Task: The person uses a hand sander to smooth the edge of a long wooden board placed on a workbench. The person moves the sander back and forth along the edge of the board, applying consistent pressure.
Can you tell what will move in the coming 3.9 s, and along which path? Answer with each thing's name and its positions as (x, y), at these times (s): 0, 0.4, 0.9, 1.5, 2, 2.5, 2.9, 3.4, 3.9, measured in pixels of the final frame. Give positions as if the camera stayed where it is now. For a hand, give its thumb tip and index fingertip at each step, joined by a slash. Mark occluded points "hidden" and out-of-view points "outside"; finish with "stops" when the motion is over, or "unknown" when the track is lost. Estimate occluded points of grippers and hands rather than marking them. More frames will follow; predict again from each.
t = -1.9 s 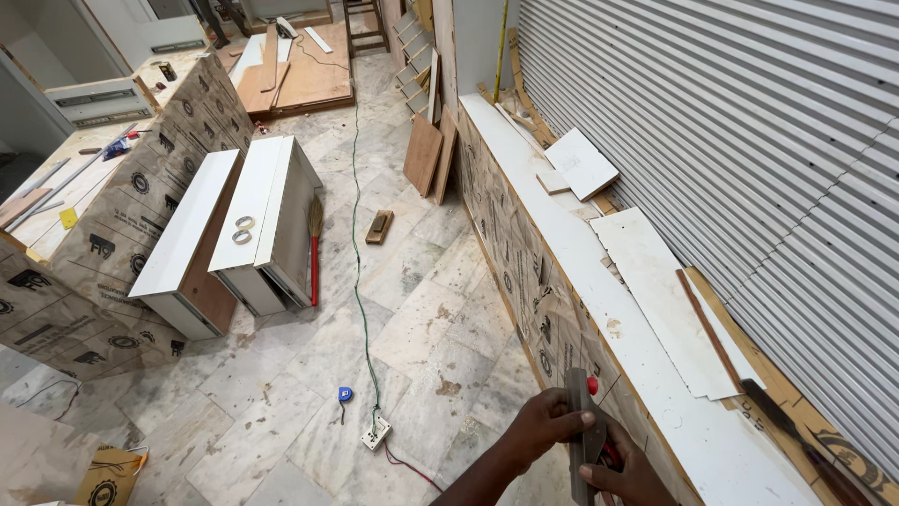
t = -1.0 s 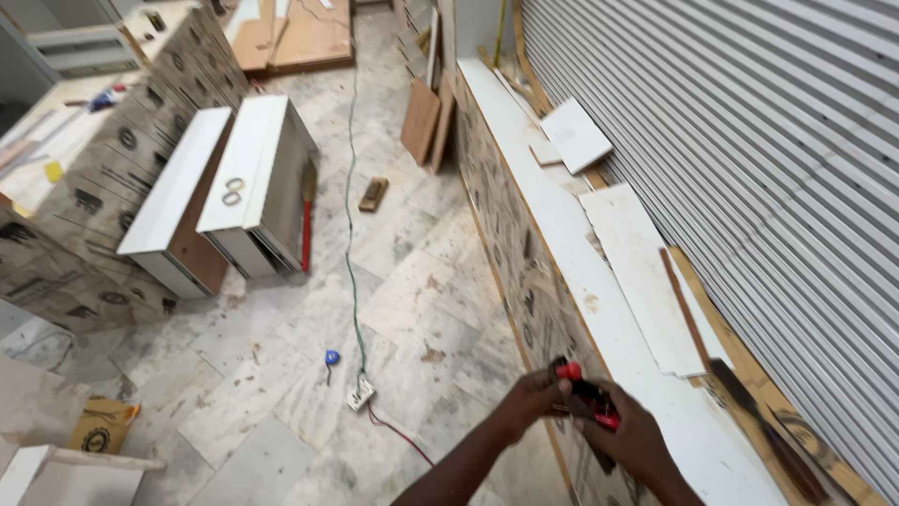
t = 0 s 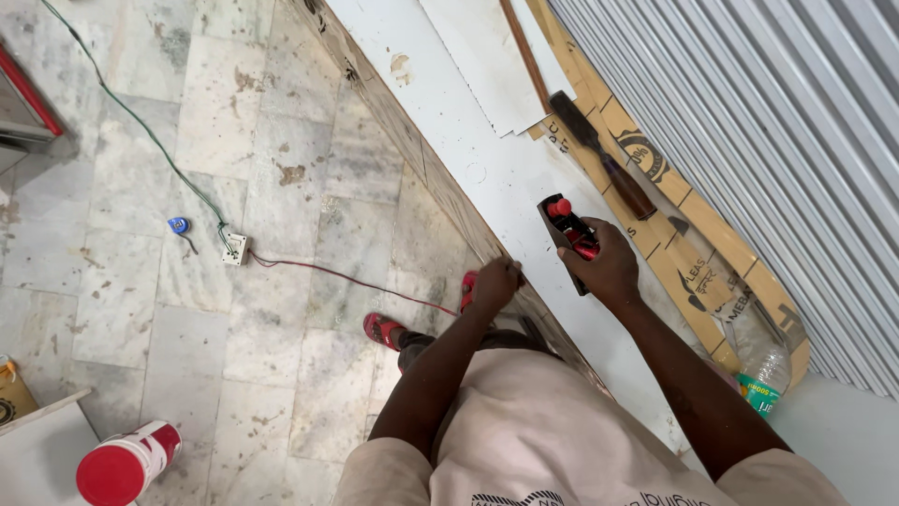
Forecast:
black and red hand plane: (570, 236) (572, 279) (587, 358) (568, 365) (540, 308) (546, 327) (555, 336) (562, 352) (504, 254)
left hand: (518, 263)/(513, 275) (542, 295)/(525, 310) (531, 341)/(533, 339) (569, 365)/(558, 353) (530, 303)/(519, 304) (547, 323)/(539, 316) (551, 333)/(546, 348) (555, 350)/(550, 360) (500, 254)/(490, 268)
right hand: (560, 255)/(587, 224) (565, 304)/(587, 268) (582, 381)/(604, 347) (576, 394)/(580, 352) (552, 332)/(548, 290) (559, 349)/(558, 307) (569, 352)/(559, 313) (575, 370)/(568, 329) (516, 279)/(516, 240)

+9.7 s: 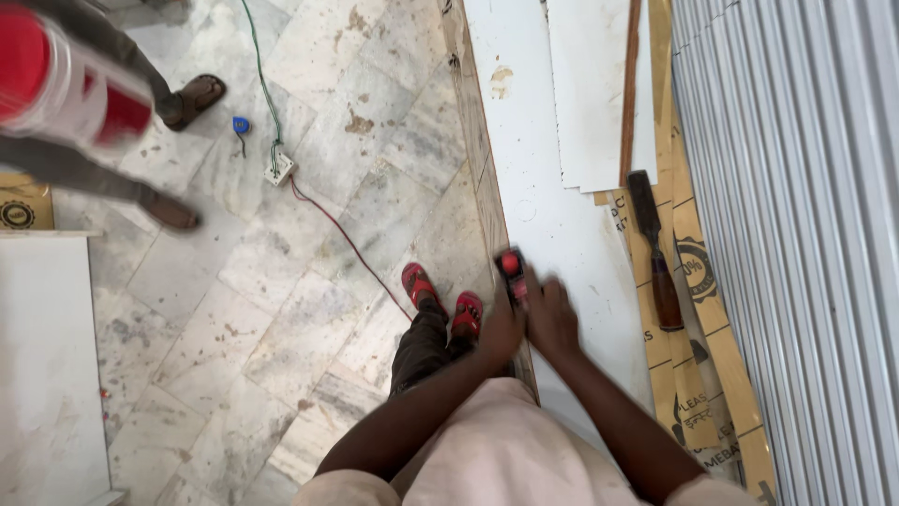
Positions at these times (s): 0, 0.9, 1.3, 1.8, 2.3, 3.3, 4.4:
black and red hand plane: (515, 281) (509, 245) (508, 173) (523, 266) (503, 116) (497, 97) (499, 91)
left hand: (522, 305)/(502, 273) (514, 255)/(501, 243) (509, 187)/(491, 166) (522, 276)/(506, 256) (503, 129)/(483, 112) (495, 106)/(475, 86) (495, 97)/(479, 79)
right hand: (527, 303)/(530, 264) (519, 264)/(526, 230) (515, 200)/(523, 163) (525, 284)/(535, 248) (508, 143)/(518, 104) (502, 120)/(510, 78) (502, 113)/(512, 71)

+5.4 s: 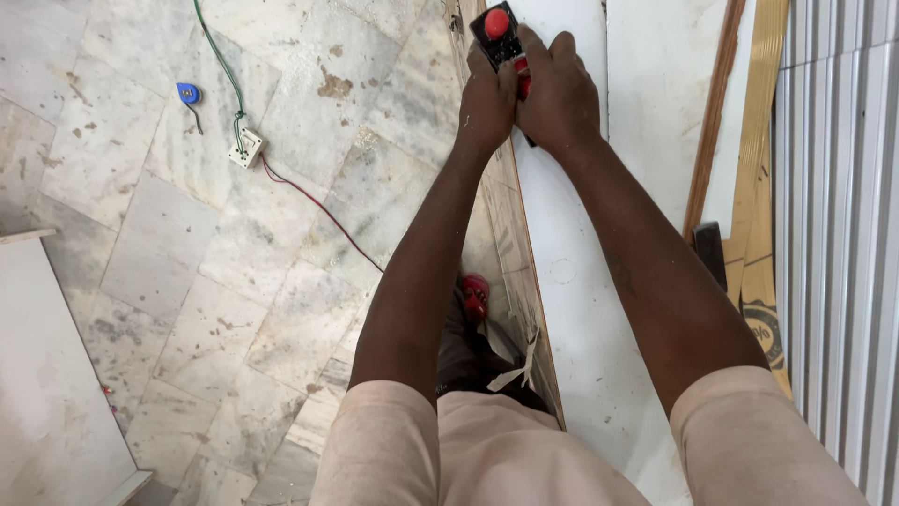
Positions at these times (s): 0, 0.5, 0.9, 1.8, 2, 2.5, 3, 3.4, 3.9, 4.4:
black and red hand plane: (510, 59) (550, 332) (562, 447) (554, 416) (548, 388) (532, 182) (548, 257) (551, 270) (556, 408) outside
left hand: (505, 69)/(479, 37) (553, 344)/(535, 319) (564, 459)/(543, 428) (554, 421)/(531, 397) (552, 393)/(533, 378) (537, 193)/(497, 170) (555, 406)/(523, 405) (553, 430)/(532, 428) (524, 421)/(513, 384) outside
right hand: (513, 91)/(526, 31) (555, 359)/(567, 319) (565, 471)/(578, 434) (554, 435)/(568, 398) (552, 403)/(563, 371) (529, 215)/(548, 163) (539, 286)/(576, 244) (533, 295)/(575, 260) (546, 436)/(580, 399) outside

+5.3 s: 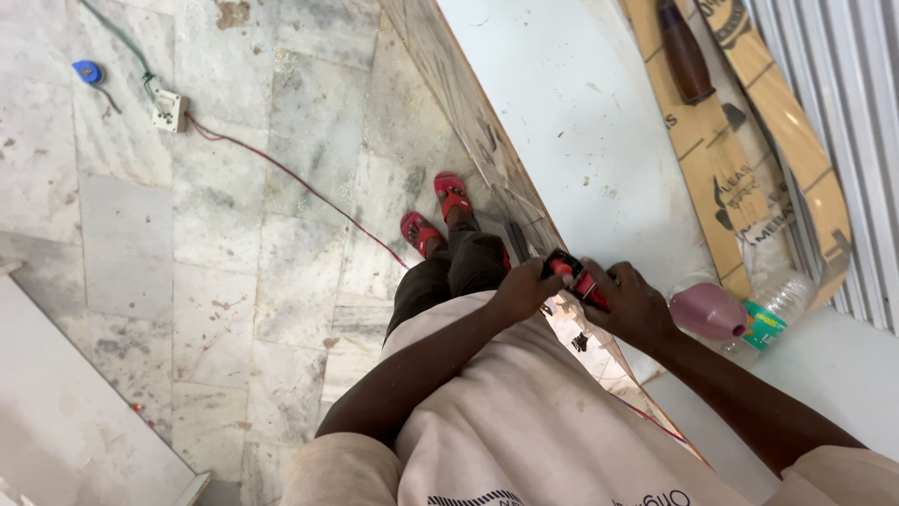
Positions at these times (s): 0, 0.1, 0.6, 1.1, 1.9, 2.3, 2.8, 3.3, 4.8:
black and red hand plane: (577, 281) (565, 243) (566, 250) (512, 125) (502, 113) (594, 302) (501, 119) (613, 332) (555, 241)
left hand: (564, 273)/(550, 267) (545, 239)/(532, 235) (544, 238)/(531, 238) (499, 113)/(486, 122) (489, 96)/(480, 109) (578, 287)/(559, 288) (483, 110)/(465, 115) (602, 325)/(572, 311) (530, 237)/(515, 236)
right hand: (583, 302)/(586, 252) (568, 270)/(572, 219) (566, 275)/(576, 223) (521, 173)/(536, 110) (512, 156)/(524, 92) (591, 324)/(606, 276) (515, 166)/(525, 103) (613, 359)/(632, 314) (558, 266)/(565, 218)

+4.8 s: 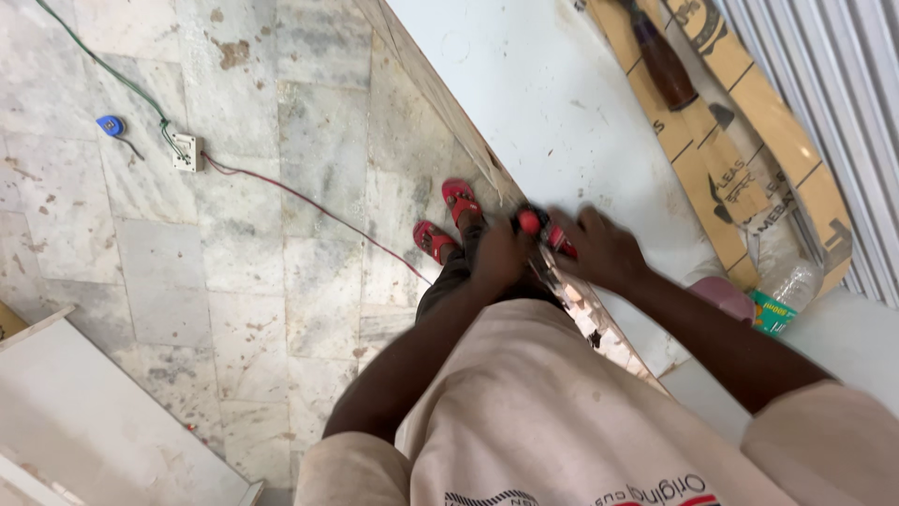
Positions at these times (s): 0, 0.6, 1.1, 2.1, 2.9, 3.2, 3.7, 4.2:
black and red hand plane: (548, 233) (523, 214) (473, 141) (482, 135) (473, 129) (382, 7) (417, 33) outside
left hand: (525, 232)/(511, 232) (520, 220)/(501, 217) (478, 154)/(466, 160) (485, 143)/(467, 139) (478, 137)/(461, 145) (391, 27)/(366, 25) (435, 40)/(391, 47) outside
right hand: (551, 257)/(552, 210) (527, 237)/(530, 185) (481, 172)/(481, 118) (490, 158)/(476, 100) (480, 150)/(464, 91) (397, 39)/outside (431, 57)/(408, 31) outside

